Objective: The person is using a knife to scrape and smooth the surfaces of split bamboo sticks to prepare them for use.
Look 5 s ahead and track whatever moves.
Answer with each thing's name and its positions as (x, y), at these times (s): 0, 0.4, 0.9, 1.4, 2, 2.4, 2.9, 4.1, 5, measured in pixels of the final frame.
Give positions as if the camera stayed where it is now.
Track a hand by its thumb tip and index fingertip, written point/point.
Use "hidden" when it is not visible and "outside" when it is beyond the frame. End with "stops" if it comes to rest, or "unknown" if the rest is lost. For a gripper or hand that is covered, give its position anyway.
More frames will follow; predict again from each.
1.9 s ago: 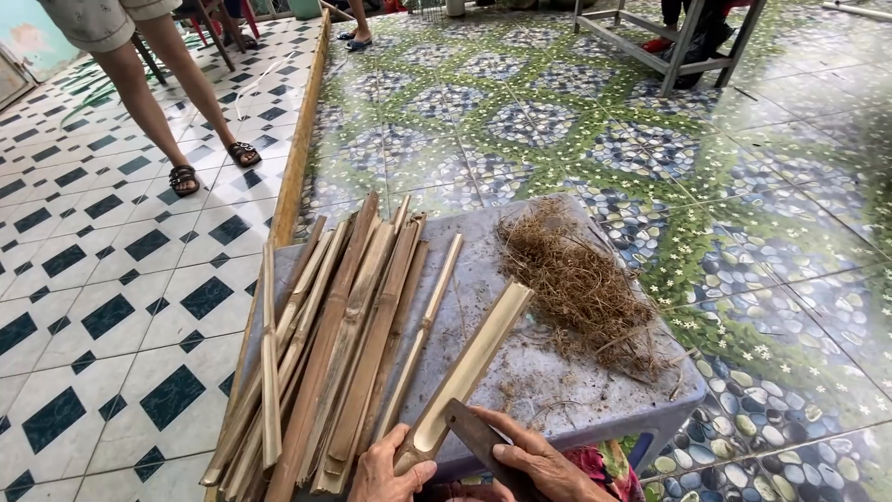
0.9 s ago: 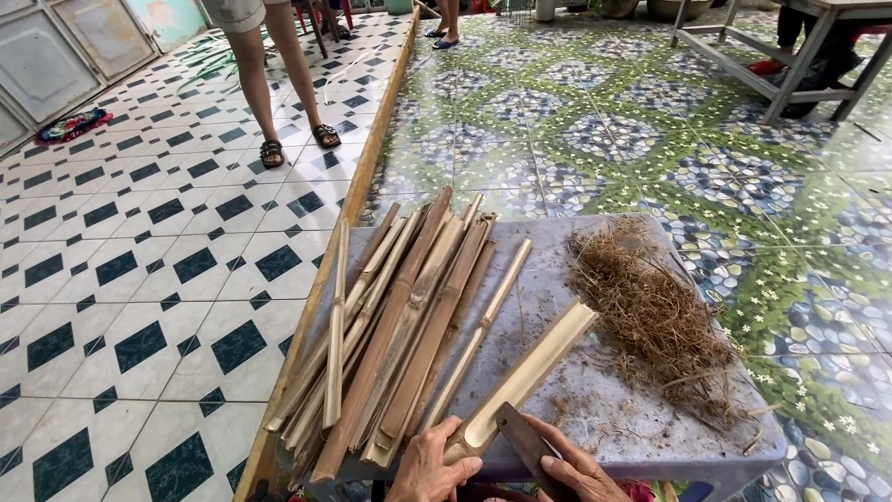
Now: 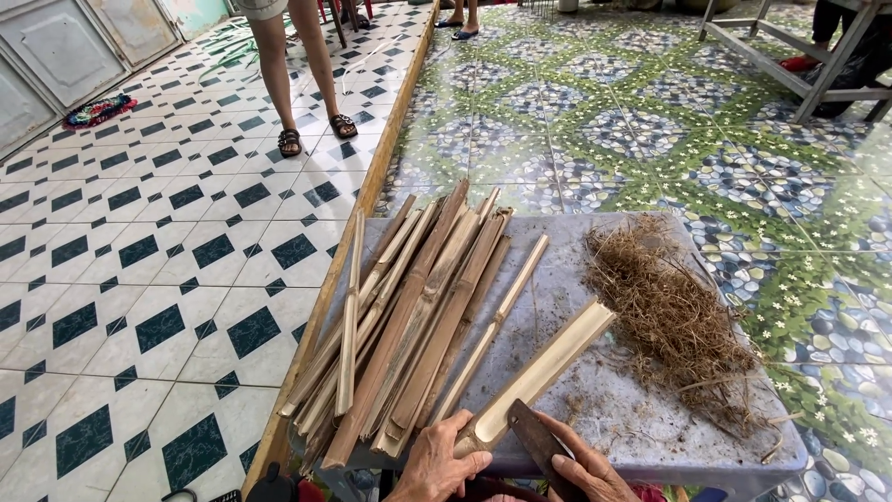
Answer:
wide split bamboo piece: (531, 381) (531, 382) (535, 383) (535, 380) (533, 384) (534, 378) (538, 355) (527, 377) (520, 401)
knife with wooden handle: (549, 452) (555, 453) outside (743, 425) (585, 440) (575, 441) (547, 475) (568, 395) (560, 420)
left hand: (491, 452)/(476, 410) (491, 449)/(489, 428) (493, 450)/(484, 421) (491, 452)/(481, 429) (491, 454)/(484, 425) (488, 454)/(480, 437) (491, 446)/(476, 405) (456, 429)/(463, 436) (464, 448)/(465, 449)
right hand: (552, 449)/(531, 413) (557, 445)/(539, 408) outside/(864, 454) unknown

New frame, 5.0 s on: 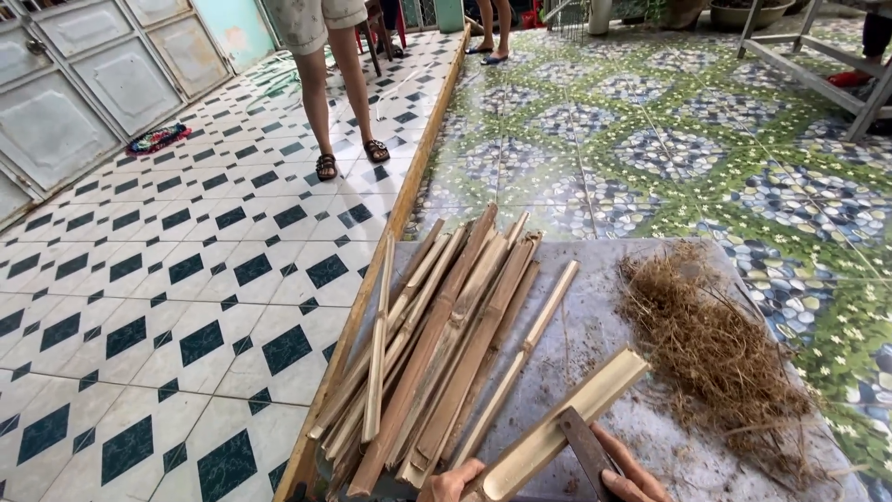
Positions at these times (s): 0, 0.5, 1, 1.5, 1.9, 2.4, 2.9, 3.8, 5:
wide split bamboo piece: (549, 435) (550, 436) (571, 397) (580, 405) (575, 409) (555, 422) (565, 409) (552, 427) (535, 421)
knife with wooden handle: (592, 457) (595, 455) outside outside outside outside outside (641, 490) outside
left hand: (490, 482)/(491, 483) (488, 480)/(492, 482) (515, 495)/(507, 451) outside/(491, 448) outside/(477, 455) outside/(471, 482) outside/(482, 455) outside/(479, 477) outside/(496, 466)
right hand: (604, 462)/(590, 424) (607, 463)/(594, 424) outside/(549, 439) outside/(553, 459) outside/(552, 463) outside/(584, 448) outside/(562, 444) (637, 481)/(618, 416) outside/(568, 447)

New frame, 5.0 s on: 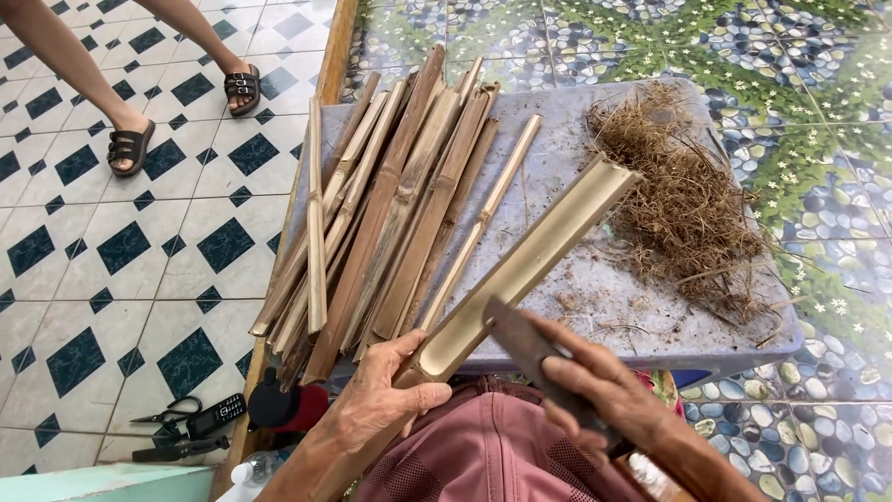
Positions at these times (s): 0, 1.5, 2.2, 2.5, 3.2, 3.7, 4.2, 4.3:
wide split bamboo piece: (495, 293) (483, 289) (499, 301) (500, 304) (445, 267) (285, 208) (437, 235) (445, 235)
knife with wooden handle: (557, 379) (604, 309) (598, 314) (598, 313) (589, 328) (520, 372) (573, 267) (582, 253)
left hand: (451, 388)/(454, 341) (442, 384)/(440, 361) (455, 391)/(439, 344) (457, 393)/(456, 365) (436, 347)/(430, 331) (395, 225)/(396, 196) (359, 300)/(389, 301) (328, 318)/(367, 281)
right hand: (554, 372)/(529, 314) (601, 297)/(584, 272) (589, 301)/(574, 280) (589, 303)/(579, 285) (583, 308)/(565, 299) (522, 367)/(497, 318) (582, 267)/(571, 227) (584, 246)/(569, 204)

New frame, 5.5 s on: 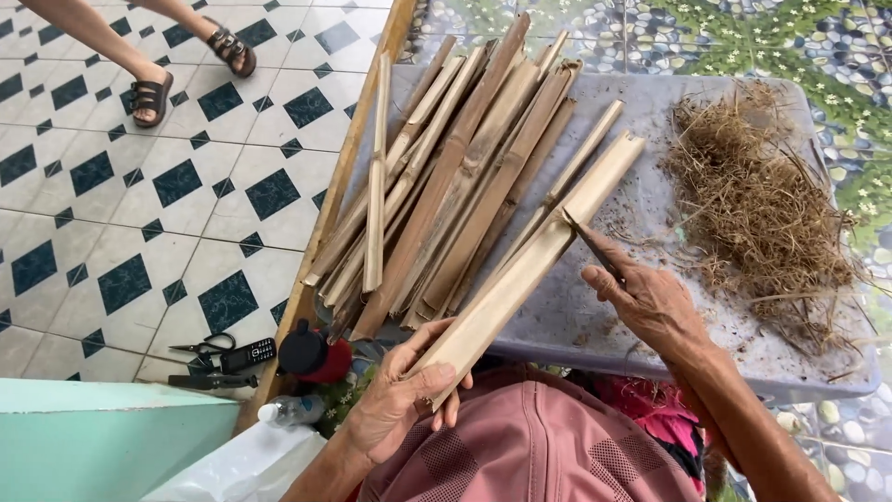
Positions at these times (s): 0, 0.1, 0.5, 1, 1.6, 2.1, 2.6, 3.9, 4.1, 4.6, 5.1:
wide split bamboo piece: (519, 279) (519, 279) (535, 272) (537, 267) (545, 256) (547, 252) (552, 251) (565, 249) (566, 247) (564, 236) (568, 291)
knife with wooden handle: (613, 265) (608, 270) (639, 272) (638, 290) (609, 332) (603, 341) (600, 359) (604, 365) (596, 368) (641, 342) (799, 339)
left hand: (455, 368)/(466, 325) (458, 368)/(468, 322) (481, 363)/(487, 313) (482, 358)/(490, 312) (481, 354)/(487, 305) (483, 351)/(485, 302) (490, 351)/(492, 303) (500, 356)/(495, 311) (497, 355)/(493, 311) (462, 344)/(469, 305) (399, 374)/(420, 349)
right hand: (587, 270)/(587, 223) (579, 293)/(578, 233) (611, 278)/(611, 238) (611, 294)/(621, 244) (575, 335)/(576, 284) (568, 342)/(571, 292) (563, 362)/(563, 308) (569, 361)/(576, 309) (563, 366)/(560, 314) (598, 342)/(594, 282) (816, 296)/(746, 232)

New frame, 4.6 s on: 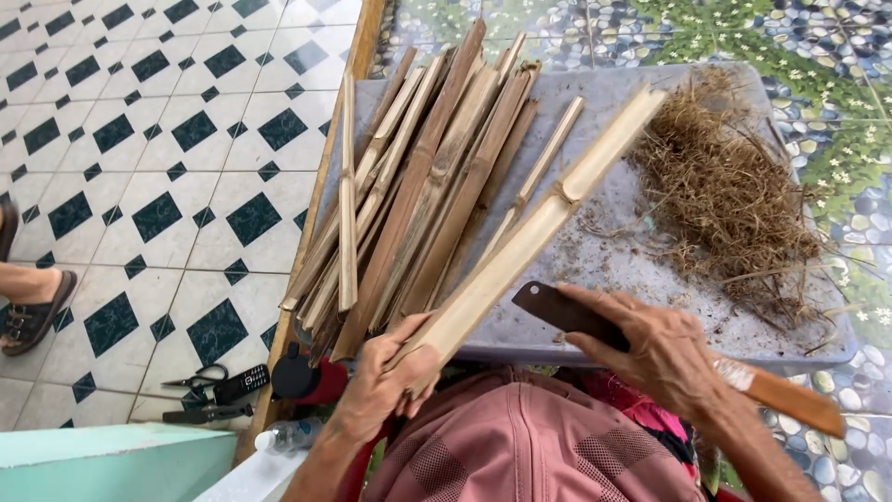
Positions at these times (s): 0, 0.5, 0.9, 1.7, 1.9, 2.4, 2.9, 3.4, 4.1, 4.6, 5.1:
wide split bamboo piece: (527, 240) (540, 293) (552, 301) (449, 300) (467, 312) (474, 302) (490, 305) (488, 309) (491, 313) (491, 327) (479, 351)
knife with wooden handle: (613, 336) (746, 322) (663, 354) (644, 341) (646, 344) (612, 367) (583, 383) (572, 397) (604, 397) (604, 408) (680, 366)
left hand: (435, 357)/(443, 316) (378, 393)/(401, 365) (461, 417)/(453, 351) (446, 353)/(461, 304) (462, 364)/(473, 309) (460, 355)/(460, 278) (472, 360)/(464, 287) (481, 354)/(490, 304) (485, 359)/(493, 322) (477, 374)/(483, 330) (442, 408)/(455, 363)
right hand: (573, 341)/(564, 282) (754, 280)/(690, 222) (640, 317)/(606, 273) (633, 321)/(625, 298) (637, 323)/(618, 274) (593, 378)/(570, 309) (563, 375)/(546, 326) (536, 391)/(522, 334) (573, 367)/(541, 292) (573, 380)/(546, 309) (655, 331)/(636, 250)

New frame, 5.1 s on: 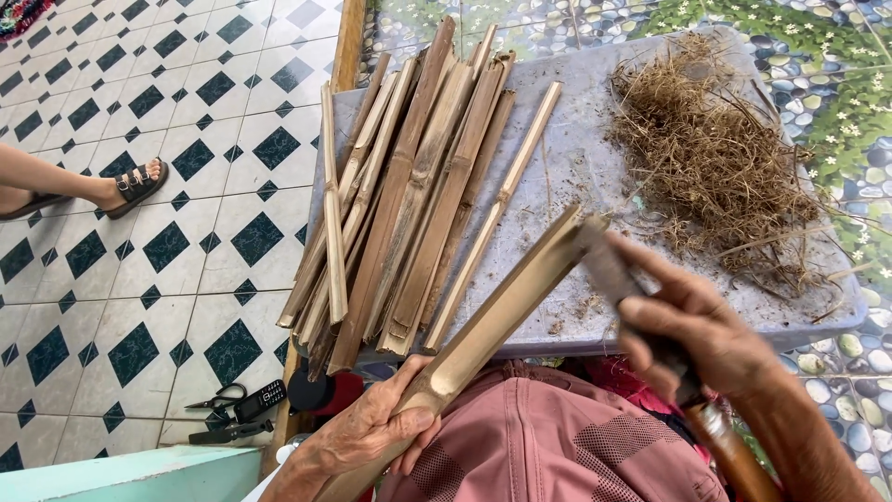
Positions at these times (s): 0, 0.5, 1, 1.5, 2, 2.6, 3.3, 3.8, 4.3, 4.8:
wide split bamboo piece: (467, 351) (509, 267) (533, 269) (541, 278) (521, 302) (527, 309) (516, 307) (538, 297) (542, 294) (506, 330)
knife with wooden handle: (662, 349) (614, 385) (597, 403) (603, 404) (625, 376) (649, 364) (613, 390) (572, 408) (584, 400) (600, 383)
left hand: (431, 411)/(445, 365) (469, 355)/(464, 288) (488, 365)/(469, 288) (475, 377)/(483, 300) (480, 388)/(473, 309) (459, 396)/(470, 323) (485, 381)/(477, 346) (482, 369)/(480, 318) (477, 363)/(490, 320) (473, 371)/(487, 333)
right hand: (633, 316)/(610, 235) (583, 342)/(551, 270) (558, 364)/(527, 298) (553, 360)/(524, 344) (591, 328)/(567, 306) (620, 310)/(606, 317) (584, 343)/(575, 298) (527, 370)/(507, 372) (542, 360)/(536, 371) (561, 341)/(553, 356)

